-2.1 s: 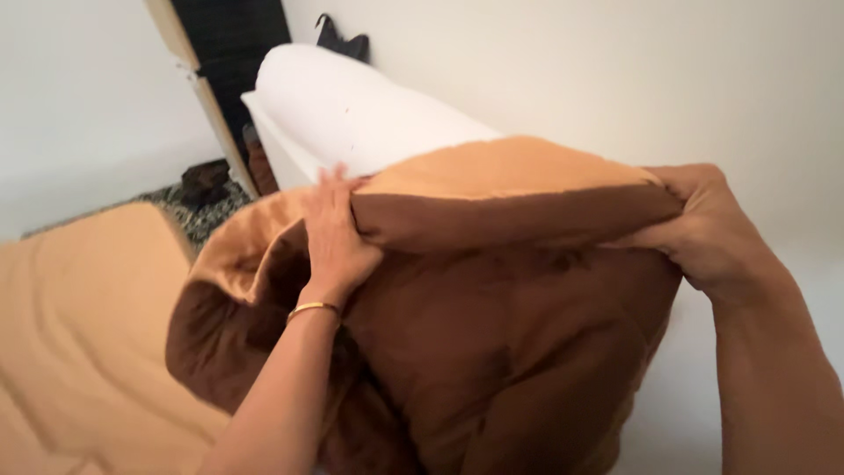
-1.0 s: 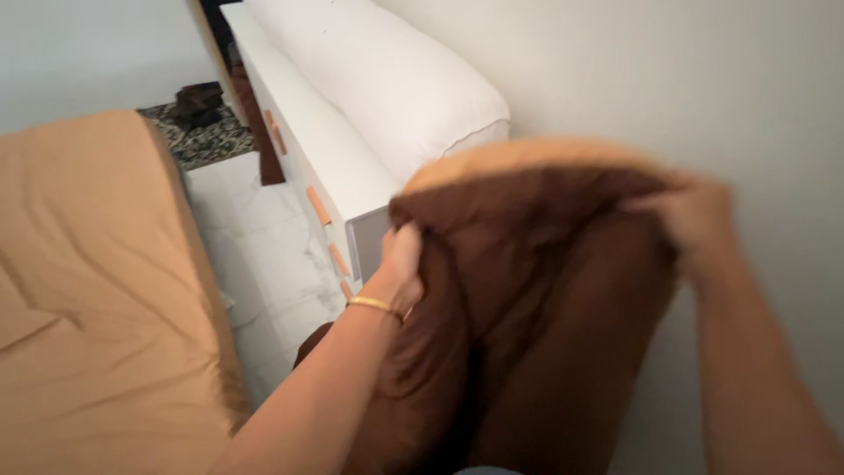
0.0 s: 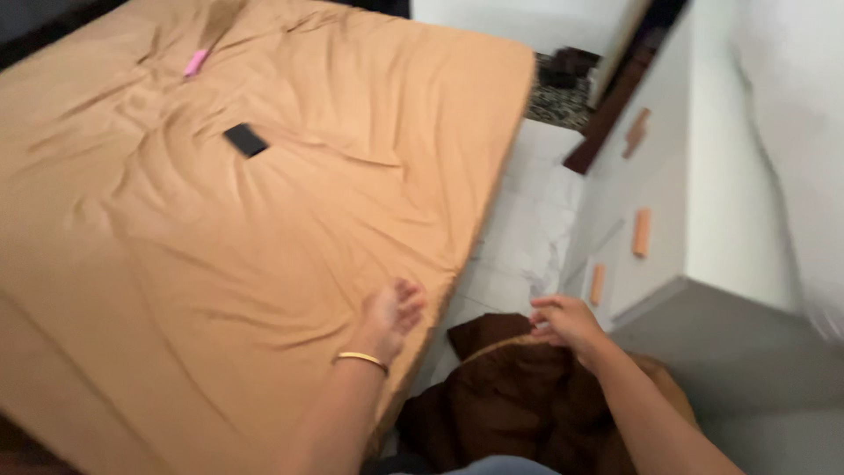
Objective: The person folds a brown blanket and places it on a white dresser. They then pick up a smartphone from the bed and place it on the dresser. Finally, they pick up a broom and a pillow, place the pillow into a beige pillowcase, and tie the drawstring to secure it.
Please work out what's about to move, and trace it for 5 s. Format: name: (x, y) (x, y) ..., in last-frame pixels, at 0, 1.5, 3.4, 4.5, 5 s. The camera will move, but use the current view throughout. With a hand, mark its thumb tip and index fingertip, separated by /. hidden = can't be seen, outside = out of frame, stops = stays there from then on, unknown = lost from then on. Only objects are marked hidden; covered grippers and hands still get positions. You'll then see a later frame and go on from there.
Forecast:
black smartphone: (245, 139) (245, 139) hidden (287, 2) outside
left hand: (399, 283)/(409, 282) (288, 142)/(290, 144) (199, 106)/(212, 105) outside outside
right hand: (542, 310)/(533, 306) (407, 89)/(403, 102) (213, 67)/(211, 74) outside outside

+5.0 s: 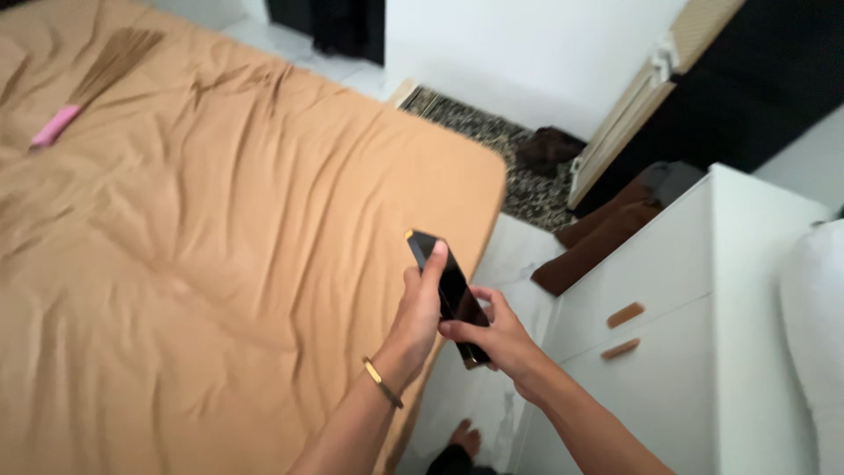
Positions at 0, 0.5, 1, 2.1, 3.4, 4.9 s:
black smartphone: (452, 297) (723, 218) (814, 171) hidden hidden hidden
left hand: (439, 247)/(443, 271) (638, 190)/(621, 205) (715, 142)/(698, 172) (643, 82)/(639, 100) outside (144, 43)/(145, 52)
right hand: (446, 327)/(470, 295) (680, 253)/(689, 255) (758, 201)/(804, 224) (685, 127)/(694, 124) outside outside

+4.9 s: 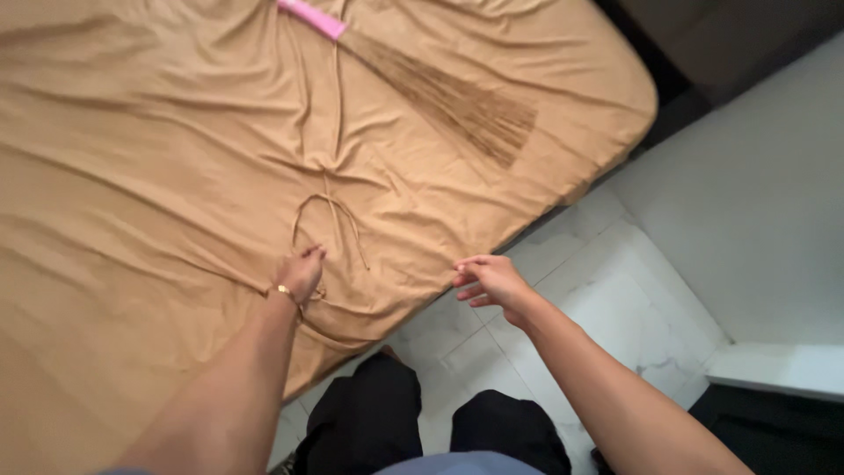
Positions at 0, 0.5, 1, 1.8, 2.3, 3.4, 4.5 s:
stick broom with pink handle: (396, 69) (396, 69) (376, 56) (391, 27) (247, 69) outside outside
beige fabric drawstring: (327, 211) (311, 171) (382, 142) (388, 135) (280, 132) hidden outside
left hand: (320, 252)/(319, 250) (320, 203)/(324, 218) (372, 116)/(366, 125) (372, 122)/(374, 115) (177, 49)/(228, 45) outside outside
right hand: (464, 268)/(456, 270) (449, 199)/(443, 203) (449, 122)/(468, 94) (482, 91)/(481, 90) (482, 10)/outside outside outside

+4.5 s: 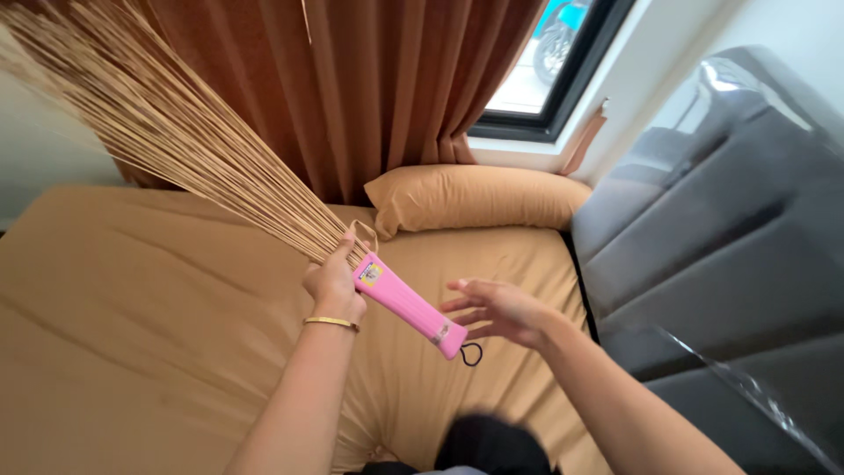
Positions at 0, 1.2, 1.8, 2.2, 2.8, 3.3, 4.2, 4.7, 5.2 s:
stick broom with pink handle: (283, 218) (261, 242) (250, 207) (180, 241) outside outside hidden hidden hidden
beige fabric drawstring: (365, 235) (320, 250) (305, 211) (251, 244) (55, 341) outside hidden hidden hidden
bolster pillow in beige pillowcase: (475, 198) (475, 198) (441, 169) (410, 197) (91, 203) outside hidden hidden hidden
left hand: (350, 236)/(344, 236) (312, 251)/(308, 256) (294, 213)/(295, 217) (241, 245)/(239, 252) outside outside unknown
right hand: (460, 286)/(447, 290) (413, 240)/(413, 232) (391, 201)/(397, 162) (395, 215)/(397, 203) (107, 206)/(112, 194) outside unknown

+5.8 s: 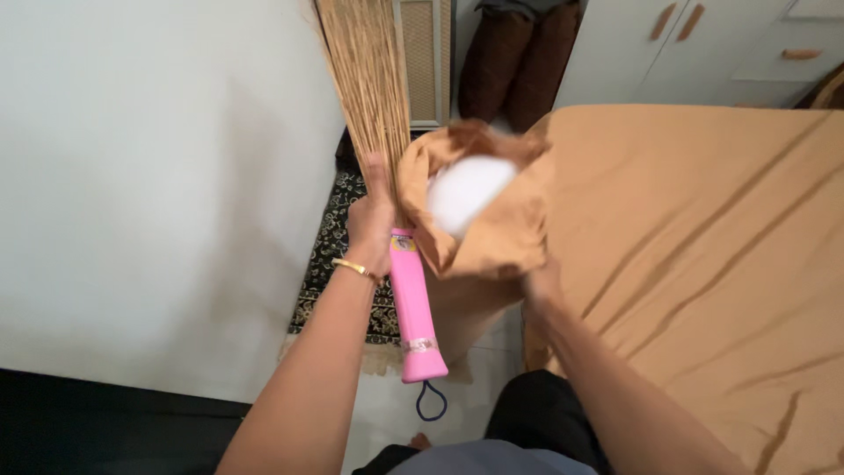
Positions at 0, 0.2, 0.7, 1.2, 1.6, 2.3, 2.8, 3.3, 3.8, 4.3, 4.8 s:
stick broom with pink handle: (382, 152) (388, 167) (386, 165) (404, 160) (410, 149) (486, 137) (487, 196) stops
bolster pillow in beige pillowcase: (475, 251) (475, 259) (459, 240) (458, 222) (444, 239) (452, 256) (474, 252) (471, 259) (467, 227) (443, 219) (454, 230)
left hand: (399, 179)/(411, 202) (427, 205)/(418, 209) (401, 186)/(412, 195) (414, 196)/(422, 196) (430, 197)/(431, 205) (444, 224)/(426, 211) (444, 208)/(445, 212) (446, 209)/(439, 221) (381, 155)/(390, 159) (400, 165)/(410, 174) (412, 167)/(420, 175)
right hand: (520, 253)/(513, 246) (500, 273)/(495, 269) (485, 258)/(490, 251) (428, 234)/(469, 216) (434, 244)/(461, 217) (514, 243)/(519, 221) (587, 266)/(629, 251) (553, 199)/(548, 208) (551, 162)/(542, 165) (499, 154)/(517, 148) (401, 192)/(395, 205)

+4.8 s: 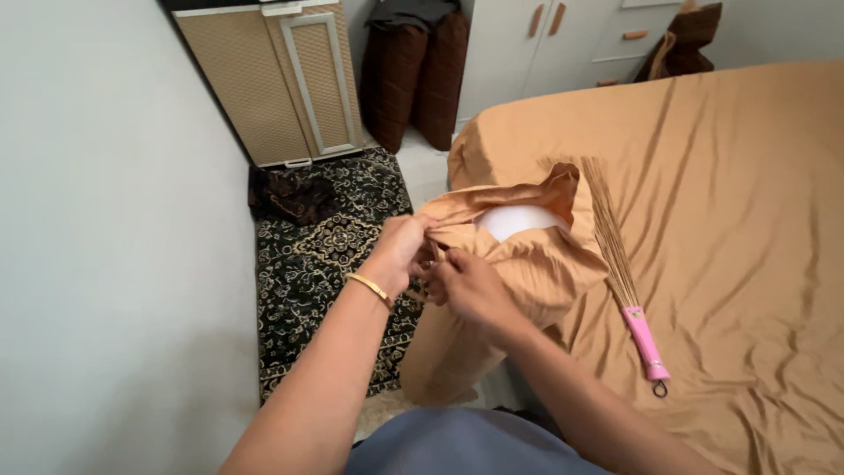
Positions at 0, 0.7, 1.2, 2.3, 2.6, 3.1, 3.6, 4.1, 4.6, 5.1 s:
beige fabric drawstring: (425, 274) (610, 196) (567, 202) (467, 228) (465, 238) (469, 216) (466, 224) (468, 214) (479, 219) (489, 229)
bolster pillow in beige pillowcase: (501, 284) (425, 280) (459, 306) (474, 313) (473, 319) stops
left hand: (426, 220)/(436, 226) (346, 206)/(360, 209) (396, 210)/(398, 216) (454, 201)/(449, 237) (456, 223)/(461, 230) (455, 218)/(460, 226) (457, 225)/(458, 227) (453, 214)/(459, 222) (461, 225)/(457, 219) (479, 241)/(480, 230)
right hand: (433, 257)/(427, 272) (656, 188)/(628, 175) (592, 164)/(551, 171) (504, 214)/(495, 227) (491, 212)/(486, 232) (473, 221)/(474, 222) (469, 239)/(469, 228) (467, 225)/(467, 223) (479, 227)/(490, 220) (493, 233)/(502, 236)

